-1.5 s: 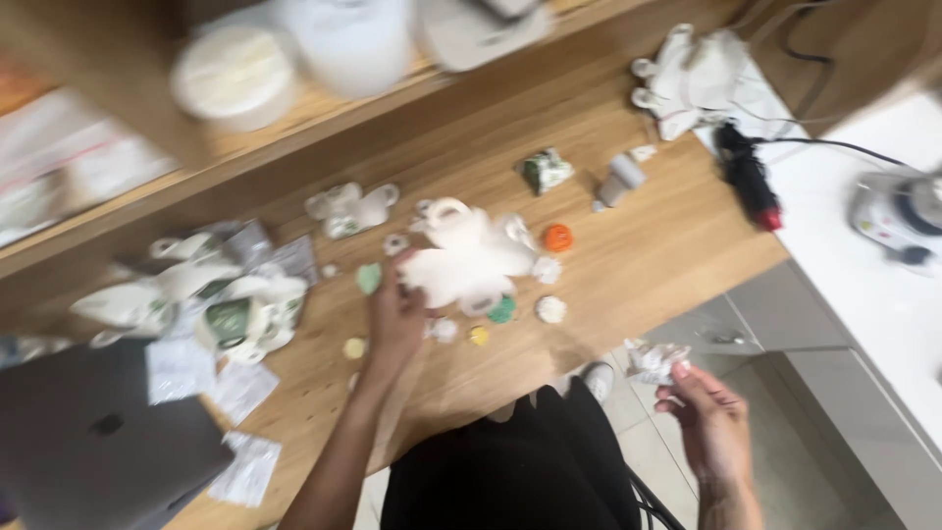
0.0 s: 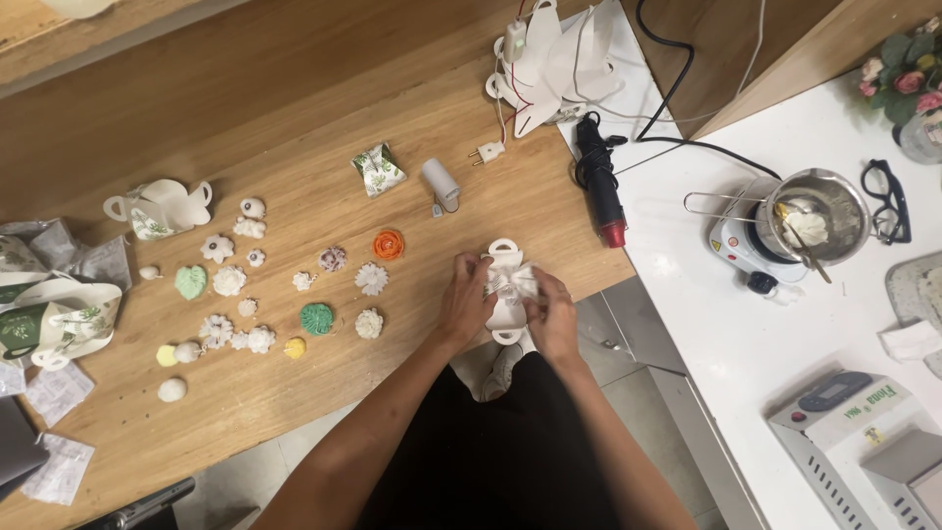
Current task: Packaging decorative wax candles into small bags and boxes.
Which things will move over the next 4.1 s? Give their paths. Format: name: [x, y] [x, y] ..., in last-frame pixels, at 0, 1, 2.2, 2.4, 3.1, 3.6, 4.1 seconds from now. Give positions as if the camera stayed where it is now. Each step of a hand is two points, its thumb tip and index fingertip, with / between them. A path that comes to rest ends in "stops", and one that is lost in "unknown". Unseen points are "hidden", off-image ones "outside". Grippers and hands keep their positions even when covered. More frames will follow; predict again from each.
green and white leaf-print gift box: [506, 294] [509, 292] [522, 279] [524, 283] [525, 277] [525, 273] [515, 270]
left hand: [495, 297]/[488, 259] [502, 280]/[506, 279] [506, 277]/[495, 277] [511, 282]/[522, 252] [512, 277]/[512, 247] [519, 284]/[514, 251] [516, 275]/[501, 258]
right hand: [528, 299]/[533, 269] [523, 290]/[521, 269] [549, 313]/[555, 288] [533, 290]/[540, 274] [517, 276]/[540, 269] [526, 264]/[541, 261] [527, 259]/[533, 259]

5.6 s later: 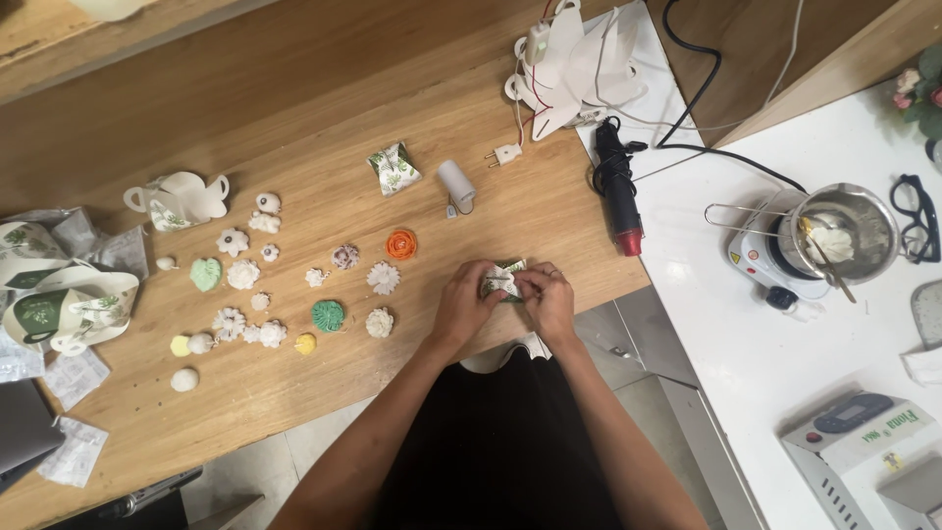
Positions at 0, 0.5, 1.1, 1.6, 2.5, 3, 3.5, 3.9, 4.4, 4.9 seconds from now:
green and white leaf-print gift box: [505, 281] [511, 281] [508, 283] [422, 281] [340, 171] stops
small printed plastic bag: [74, 378] [74, 378] [74, 378] [74, 378] [74, 378] [74, 378] [74, 378] [74, 378] [127, 383] [137, 404]
left hand: [504, 293]/[491, 265] [502, 285]/[508, 274] [500, 285]/[491, 274] [441, 299]/[403, 256] [348, 283]/[377, 275] outside/[188, 488] unknown
right hand: [523, 284]/[518, 274] [513, 288]/[512, 279] [519, 289]/[517, 282] [444, 300]/[438, 276] [420, 344]/[420, 347] [342, 379]/[328, 332] [215, 425]/[220, 407] [296, 430]/[303, 419] [167, 437]/[178, 419] [68, 439]/[70, 417]

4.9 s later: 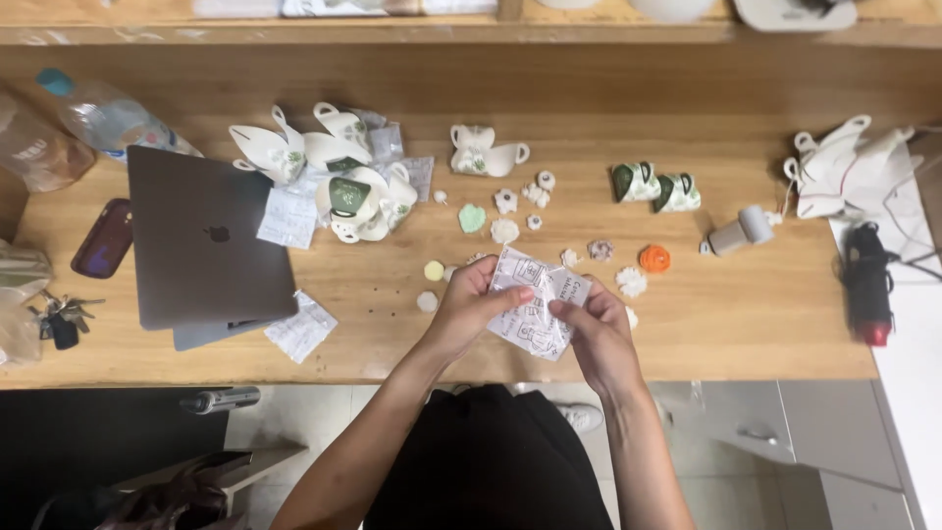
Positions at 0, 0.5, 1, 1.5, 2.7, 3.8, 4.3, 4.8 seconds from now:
small printed plastic bag: [534, 303] [516, 305] [457, 330] [477, 313] [522, 304] [540, 302] [575, 280] [570, 312]
white daisy-shaped wax candle: [631, 281] [631, 281] [631, 281] [630, 281] [587, 295] [526, 315] [565, 294] [567, 327]
left hand: [526, 296]/[526, 273] [509, 293]/[511, 283] [446, 310]/[454, 308] [466, 292]/[474, 291] [513, 293]/[523, 284] [518, 276]/[545, 274] [528, 284]/[534, 257] [569, 276]/[573, 285]
right hand: [556, 305]/[558, 288] [599, 307]/[610, 288] [626, 296]/[656, 285] [622, 300]/[650, 276] [592, 326]/[610, 276] [564, 358]/[556, 312] [628, 292]/[638, 265] [629, 296]/[617, 303]

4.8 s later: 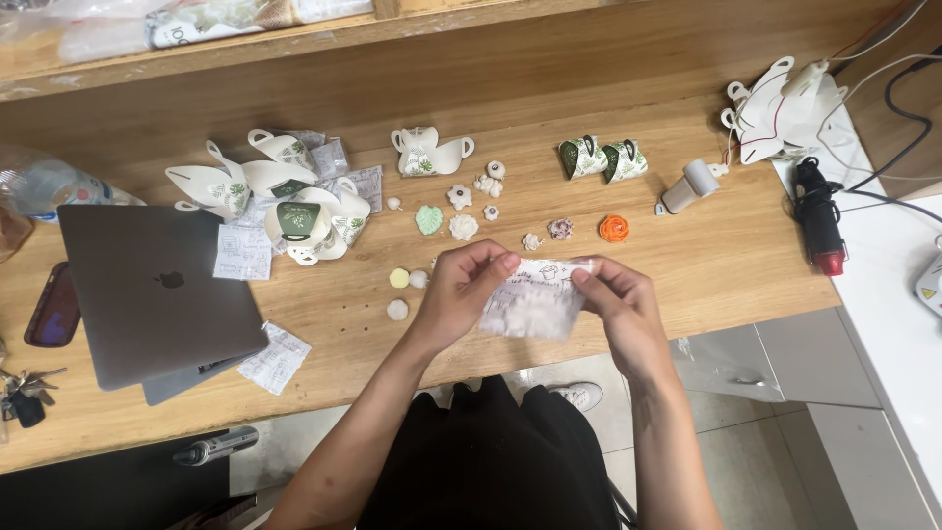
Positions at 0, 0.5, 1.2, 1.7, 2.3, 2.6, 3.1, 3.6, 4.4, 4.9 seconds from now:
small printed plastic bag: [533, 297] [543, 290] [532, 300] [543, 285] [535, 272] [528, 263] [533, 289] [467, 333] [561, 355] [658, 326]
green and white leaf-print gift box: [318, 224] [318, 224] [318, 224] [318, 224] [318, 224] [318, 224] [318, 224] [318, 224] [305, 193] [522, 170]
unfolded gift box with dark green flap: [297, 219] [297, 219] [297, 219] [297, 219] [297, 219] [297, 219] [297, 219] [297, 219] [335, 228] [320, 258]
left hand: [515, 263]/[523, 270] [522, 277]/[533, 236] [514, 280]/[510, 275] [527, 291]/[531, 260] [515, 278]/[532, 273] [518, 282]/[527, 285] [529, 324]/[519, 263] [475, 334]/[466, 323] [302, 176]/[302, 176] [518, 236]/[534, 234]
right hand: [581, 272]/[571, 281] [575, 275]/[621, 212] [569, 305]/[566, 288] [550, 283]/[548, 276] [540, 287]/[538, 276] [545, 272]/[534, 264] [547, 297]/[560, 232] [497, 321]/[477, 321] [574, 353]/[566, 350] [674, 328]/[664, 324]

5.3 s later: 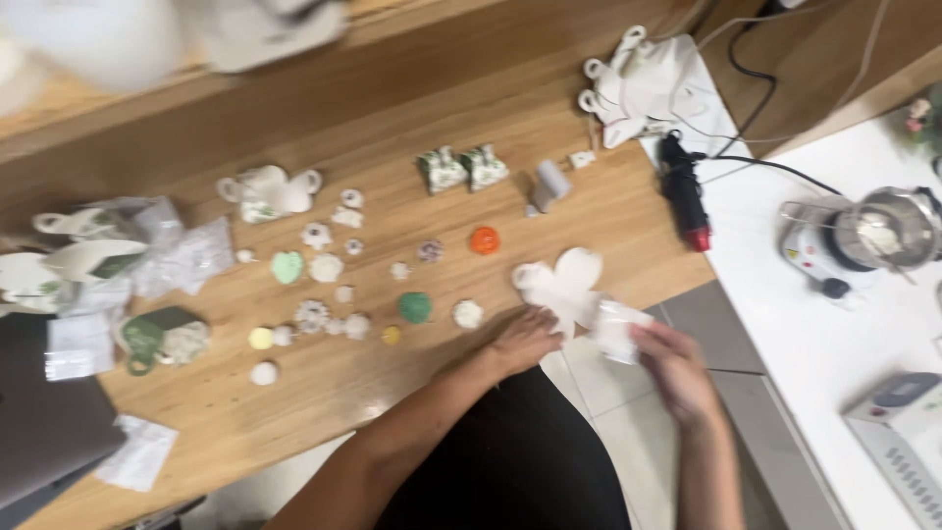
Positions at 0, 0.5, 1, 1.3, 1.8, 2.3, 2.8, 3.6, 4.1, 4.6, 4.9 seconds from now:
small printed plastic bag: [618, 330] [567, 283] [582, 270] [580, 294] hidden hidden hidden hidden hidden hidden hidden
green and white leaf-print gift box: [561, 291] [576, 263] [583, 264] [585, 266] [595, 251] [595, 258] [586, 258] stops
left hand: [554, 345]/[568, 331] [571, 327]/[558, 313] [565, 278]/[539, 251] [570, 281]/[563, 252] [586, 263]/[578, 255] [576, 264]/[577, 257] [567, 264]/[572, 260] [542, 253]/[545, 230] [566, 252]/[567, 243] [570, 260]/[572, 250] [561, 263]/[564, 263]
right hand: [636, 331]/[629, 327] [573, 268]/[585, 277] [609, 258]/[624, 257] [598, 296]/[596, 256] [604, 297]/[587, 261] [604, 249]/[598, 232] [589, 259]/[589, 250] [595, 262]/[597, 244] [585, 260]/[581, 255] stops

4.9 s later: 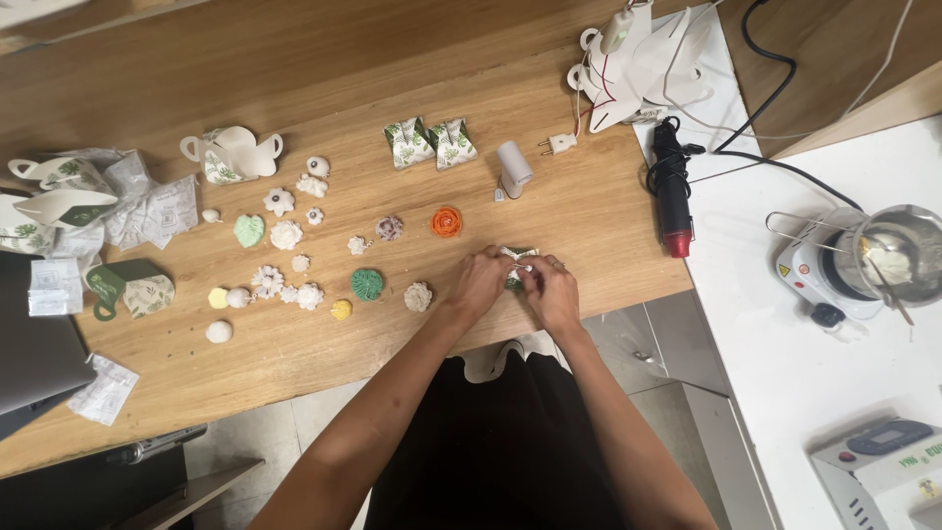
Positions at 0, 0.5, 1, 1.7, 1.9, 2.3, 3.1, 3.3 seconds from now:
green and white leaf-print gift box: [520, 269] [524, 273] [539, 276] [539, 276] [539, 276] [539, 276] [530, 276] [521, 274]
black hot plate knob: [827, 314] [827, 314] [842, 320] [852, 324] [856, 323] [858, 326] [830, 340] [830, 340]
left hand: [502, 269]/[507, 269] [513, 275]/[507, 250] [446, 309]/[445, 298] [470, 317]/[468, 307] [469, 317]/[465, 308] [462, 321]/[460, 308] [409, 357]/[408, 347] [364, 372]/[364, 363]
right hand: [522, 273]/[521, 263] [606, 290]/[602, 268] [823, 318]/[816, 327] [816, 315]/[828, 330] [819, 313]/[833, 330] [827, 318]/[819, 329] [526, 298]/[538, 245] [533, 290]/[528, 254]

